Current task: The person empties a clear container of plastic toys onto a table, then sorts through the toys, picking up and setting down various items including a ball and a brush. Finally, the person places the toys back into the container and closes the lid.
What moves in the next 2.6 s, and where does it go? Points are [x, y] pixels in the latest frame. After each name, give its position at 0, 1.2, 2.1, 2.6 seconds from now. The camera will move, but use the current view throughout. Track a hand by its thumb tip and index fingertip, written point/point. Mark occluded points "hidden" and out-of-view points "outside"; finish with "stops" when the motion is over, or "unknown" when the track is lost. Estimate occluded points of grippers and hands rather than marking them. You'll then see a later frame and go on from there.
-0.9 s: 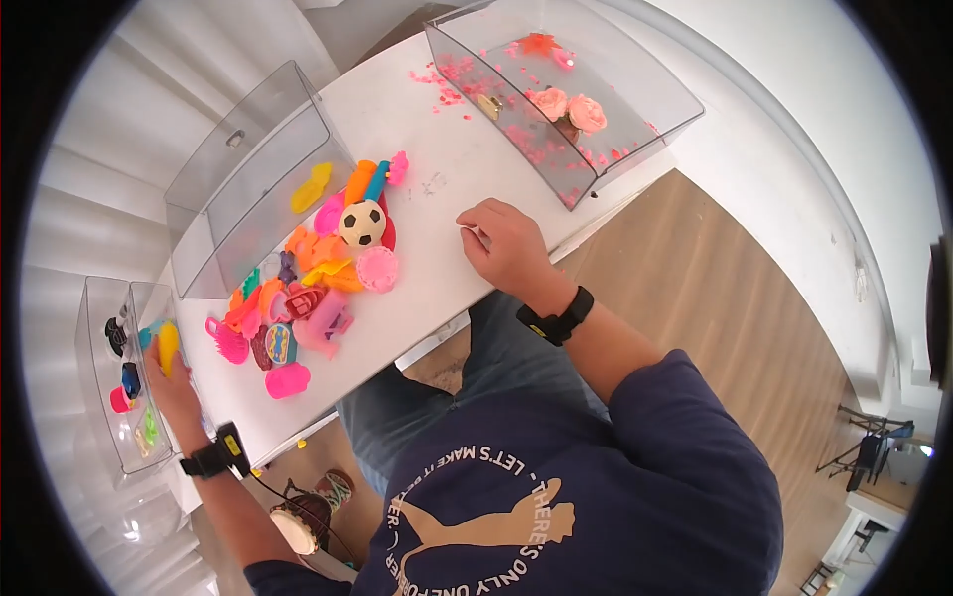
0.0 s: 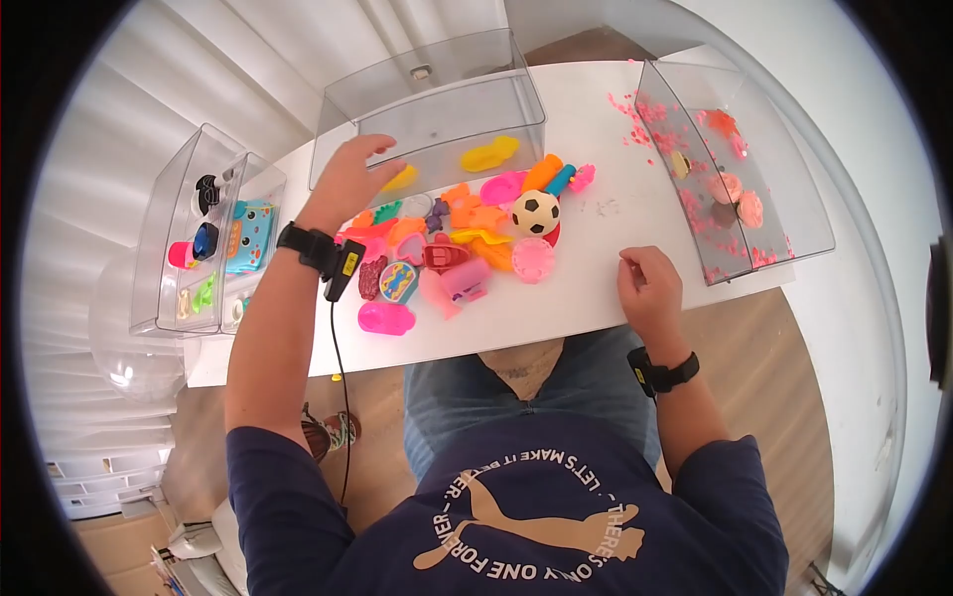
pink toy brush: [344, 238] [344, 238] [310, 250] [291, 158]
left hand: [389, 159]/[389, 142] [308, 227]/[300, 212] [321, 271]/[303, 241] [294, 193]/[284, 143]

